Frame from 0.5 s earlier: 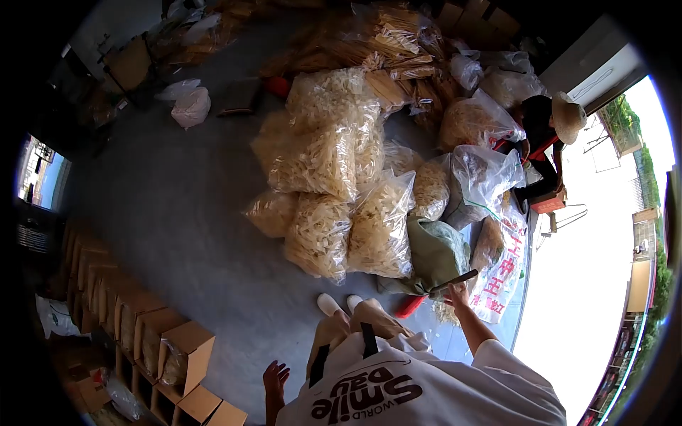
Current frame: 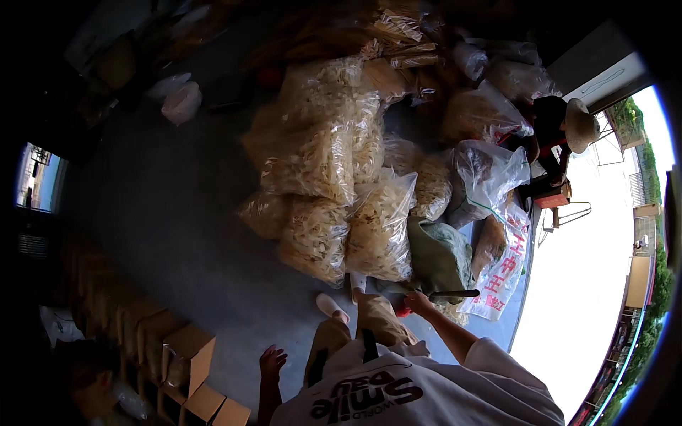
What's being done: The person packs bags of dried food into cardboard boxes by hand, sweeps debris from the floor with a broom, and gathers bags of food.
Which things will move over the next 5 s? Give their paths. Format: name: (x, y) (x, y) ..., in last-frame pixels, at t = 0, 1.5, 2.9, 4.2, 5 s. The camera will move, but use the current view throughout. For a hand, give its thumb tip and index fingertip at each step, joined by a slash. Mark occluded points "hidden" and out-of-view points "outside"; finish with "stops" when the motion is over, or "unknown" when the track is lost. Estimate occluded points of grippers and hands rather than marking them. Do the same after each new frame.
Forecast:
clear bag of pale dried food strips: (380, 229) (380, 229) (373, 234) (374, 240) (373, 247)
clear bag of pale dried food strips: (311, 162) (311, 162) (311, 162) (299, 185) (295, 177)
left hand: (275, 350)/(275, 346) (299, 217)/(297, 214) (273, 205)/(268, 202) (330, 216)/(332, 212) (304, 196)/(297, 200)
right hand: (405, 302)/(405, 296) (390, 209)/(399, 210) (390, 223)/(395, 227) (392, 231)/(398, 235) (393, 240)/(397, 243)

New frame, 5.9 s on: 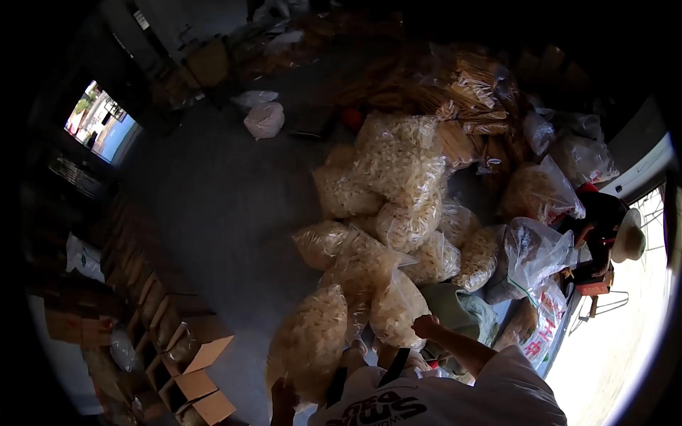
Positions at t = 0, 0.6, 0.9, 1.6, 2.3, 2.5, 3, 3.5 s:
clear bag of pale dried food strips: (399, 311) (348, 360) (277, 389) (187, 407) (138, 410) (136, 412) (149, 409) (149, 409)
clear bag of pale dried food strips: (308, 341) outside outside outside outside outside outside (150, 411)
left hand: (290, 379)/(290, 384) outside outside outside outside outside outside (132, 425)/(131, 425)
right hand: (412, 330)/(420, 329) (371, 364)/(382, 360) (301, 382)/(314, 384) (177, 400)/(178, 400) (119, 411)/(120, 408) (132, 411)/(131, 408) (160, 410)/(162, 409) (152, 402)/(160, 405)

